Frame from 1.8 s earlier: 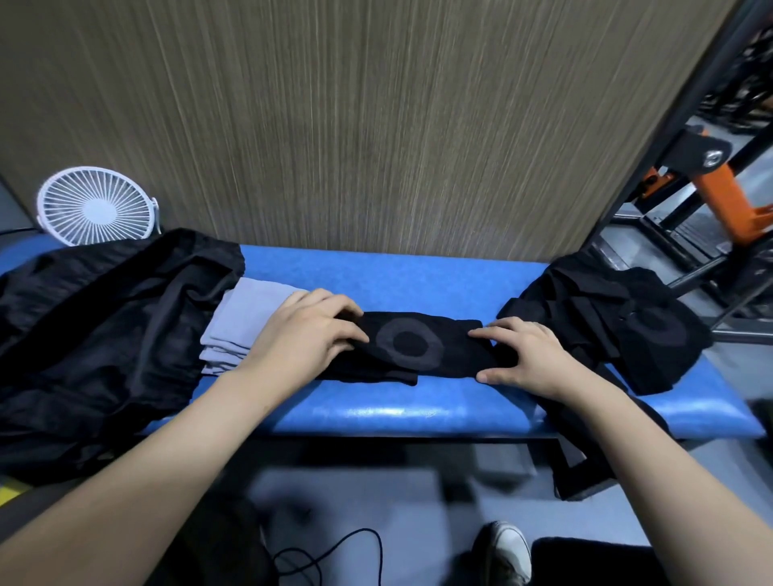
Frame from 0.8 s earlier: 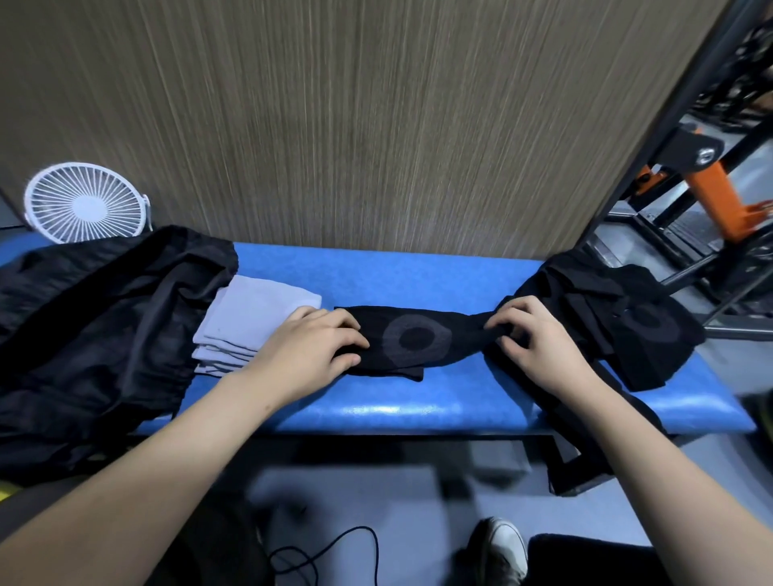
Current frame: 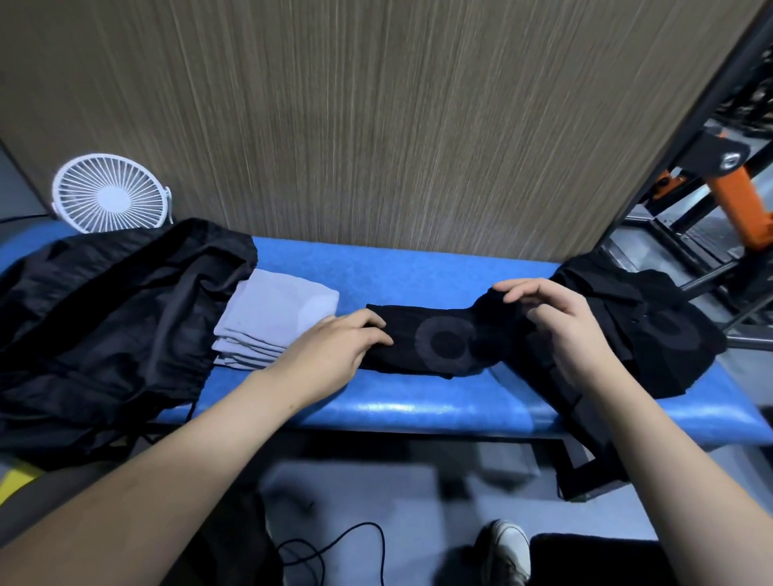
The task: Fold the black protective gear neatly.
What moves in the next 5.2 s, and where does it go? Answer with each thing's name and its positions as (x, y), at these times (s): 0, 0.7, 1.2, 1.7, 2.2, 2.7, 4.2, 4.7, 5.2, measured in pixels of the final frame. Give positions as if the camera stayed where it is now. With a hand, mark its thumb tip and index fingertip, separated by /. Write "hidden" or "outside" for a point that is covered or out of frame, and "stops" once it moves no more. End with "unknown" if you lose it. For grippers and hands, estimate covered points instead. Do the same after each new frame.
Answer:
black knee sleeve with grey ring: (444, 342) (404, 343) (413, 333) (415, 335) (395, 331) (400, 330) (386, 337) stops
black knee sleeve with grey ring: (674, 332) (674, 332) (674, 332) (674, 332) (674, 332) (674, 332) (674, 332) (689, 337) (673, 340)
left hand: (369, 339)/(389, 339) (369, 347)/(386, 301) (383, 334)/(379, 321) (382, 336)/(392, 303) (371, 327)/(378, 300) (378, 318)/(380, 306) (590, 358)/(598, 349) (699, 382)/(696, 327) (697, 366)/(676, 348)
right hand: (531, 320)/(508, 309) (409, 329)/(390, 315) (434, 330)/(422, 310) (443, 353)/(431, 311) (422, 352)/(413, 310) (430, 343)/(423, 316) (704, 387)/(695, 383) (718, 368)/(734, 354) (693, 352)/(689, 341)

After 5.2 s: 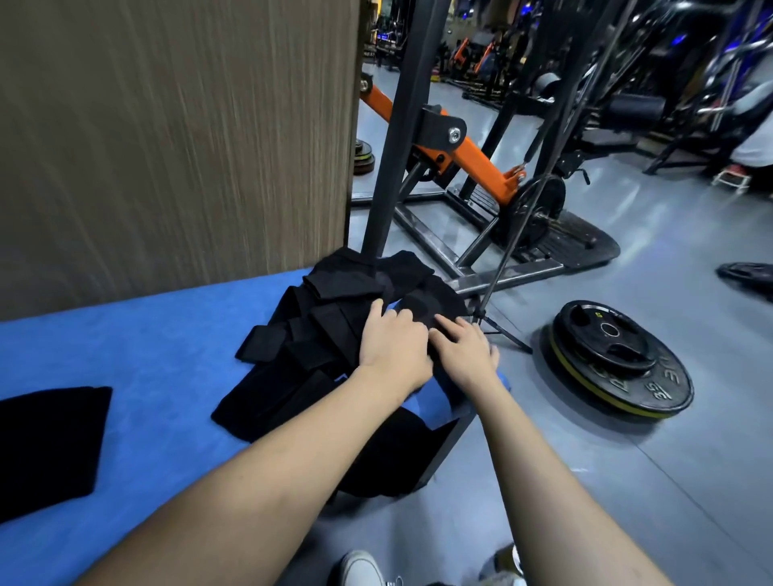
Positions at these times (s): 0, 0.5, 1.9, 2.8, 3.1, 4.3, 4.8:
black knee sleeve with grey ring: (432, 314) (496, 282) (154, 337) (119, 385) (134, 386) (157, 412) (161, 412)
left hand: (431, 346)/(416, 331) (457, 307)/(464, 296) outside outside outside (17, 454)/(42, 399) (39, 468)/(57, 400)
right hand: (431, 330)/(433, 316) (519, 293)/(547, 266) (214, 319)/(215, 270) (172, 385)/(168, 374) (200, 390)/(189, 366) (181, 457)/(184, 378) (182, 456)/(168, 390)

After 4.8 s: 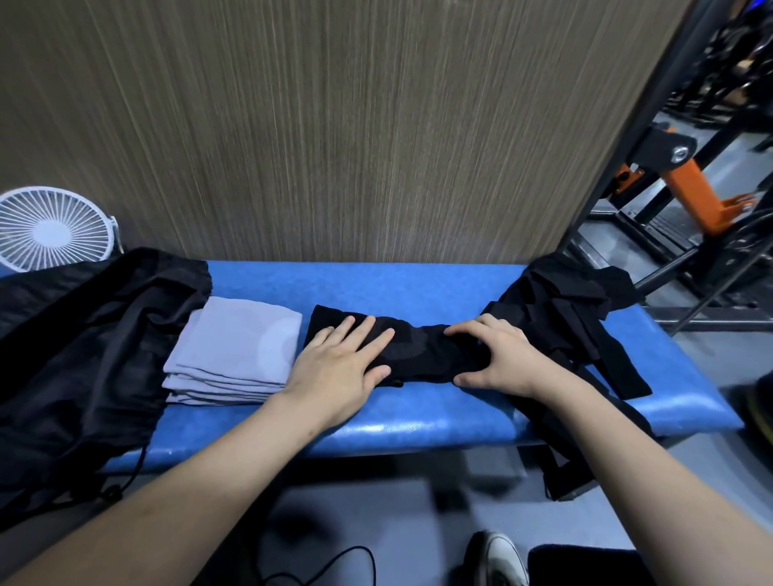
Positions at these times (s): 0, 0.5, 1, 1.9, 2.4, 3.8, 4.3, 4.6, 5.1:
black knee sleeve with grey ring: (411, 350) (409, 349) (409, 349) (383, 344) (360, 344) (381, 319) (357, 330) (366, 339) (354, 346)
left hand: (386, 359)/(391, 319) (386, 357)/(390, 317) (385, 359)/(387, 317) (371, 360)/(367, 328) (328, 328)/(327, 319) (375, 323)/(367, 284) (336, 321)/(340, 300) (353, 331)/(361, 298) (350, 365)/(350, 316)
right hand: (454, 382)/(444, 333) (463, 341)/(461, 318) (449, 343)/(451, 340) (386, 314)/(398, 310) (359, 305)/(361, 324) (413, 326)/(404, 292) (382, 335)/(381, 311) (373, 342)/(374, 311) (365, 373)/(358, 329)

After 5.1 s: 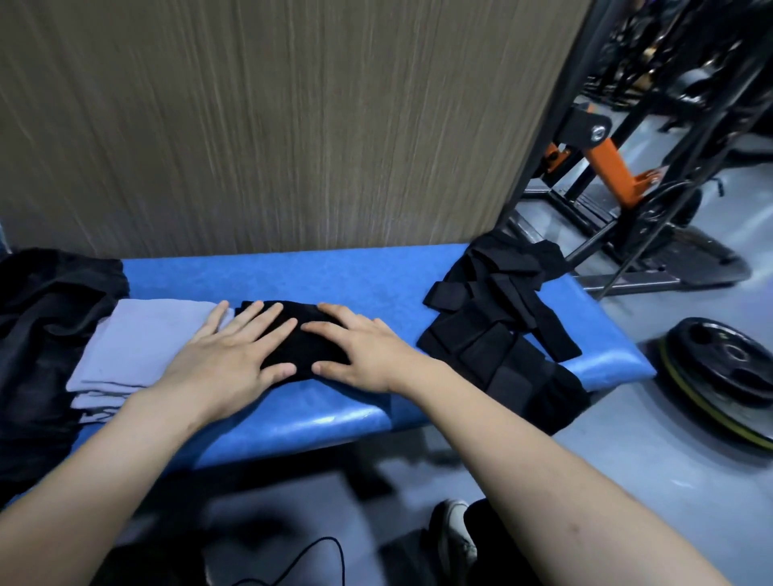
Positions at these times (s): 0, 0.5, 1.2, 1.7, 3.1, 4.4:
black knee sleeve with grey ring: (529, 382) (529, 382) (529, 382) (556, 400) (597, 347) (658, 301)
left hand: (294, 358)/(292, 308) (319, 337)/(312, 319) (476, 341)/(471, 320) (542, 416)/(552, 368) (539, 329)/(533, 305) (529, 285)/(559, 263)
right hand: (312, 365)/(302, 320) (331, 359)/(325, 317) (484, 354)/(476, 325) (569, 416)/(574, 376) (621, 351)/(613, 344) (696, 322)/(723, 300)

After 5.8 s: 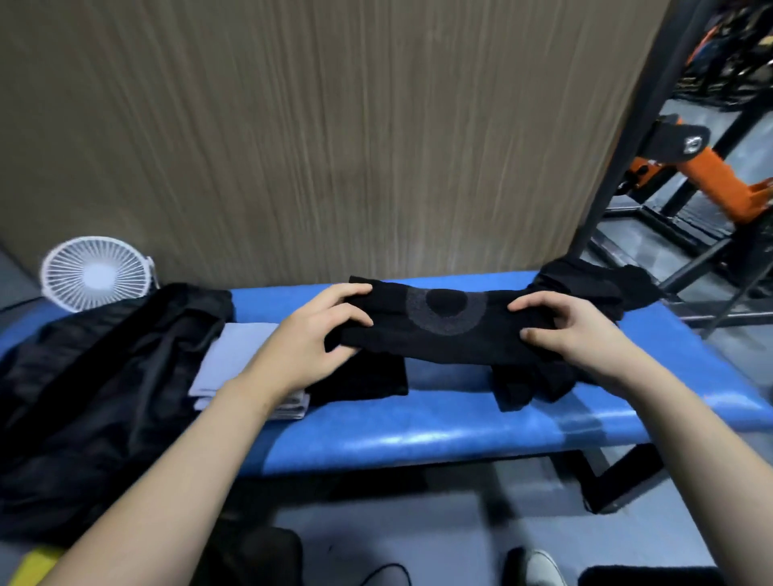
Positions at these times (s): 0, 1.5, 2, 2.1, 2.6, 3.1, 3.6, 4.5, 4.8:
black knee sleeve with grey ring: (444, 321) (393, 343) (357, 356) (354, 360) (366, 353) (352, 357) (350, 356) (344, 348) (344, 348)
left hand: (355, 346)/(364, 329) (360, 355)/(355, 336) (313, 360)/(322, 362) (310, 353)/(312, 358) (339, 338)/(345, 307) (320, 353)/(330, 318) (326, 347)/(336, 322) (490, 349)/(508, 345) (541, 326)/(551, 317)
right hand: (518, 336)/(507, 313) (403, 308)/(399, 272) (337, 329)/(336, 304) (335, 333)/(332, 315) (360, 343)/(364, 311) (364, 370)/(369, 326) (376, 368)/(377, 333) (543, 367)/(529, 361) (600, 341)/(591, 335)

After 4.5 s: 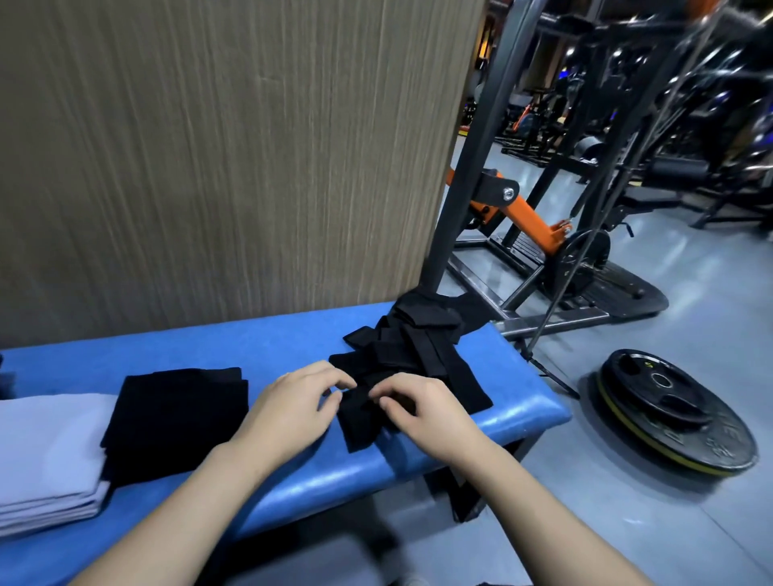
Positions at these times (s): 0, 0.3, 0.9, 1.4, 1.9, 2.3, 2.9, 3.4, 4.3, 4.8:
black knee sleeve with grey ring: (423, 302) (423, 302) (421, 291) (421, 290) (448, 256) (466, 201) (400, 301) (357, 412) (348, 423) (368, 418)
left hand: (335, 389)/(353, 382) (384, 359)/(393, 350) (409, 285)/(406, 281) (408, 294)/(419, 285) (433, 242)/(445, 234) (443, 217)/(438, 215) (303, 295)/(308, 279) (286, 422)/(299, 385) (334, 431)/(327, 388) (340, 446)/(335, 401)
right hand: (385, 400)/(373, 396) (436, 367)/(428, 363) (434, 292)/(433, 284) (430, 296)/(421, 277) (457, 243)/(446, 221) (508, 148)/(496, 127) (478, 284)/(484, 266) (421, 405)/(418, 378) (370, 437)/(366, 386) (414, 409)/(421, 377)

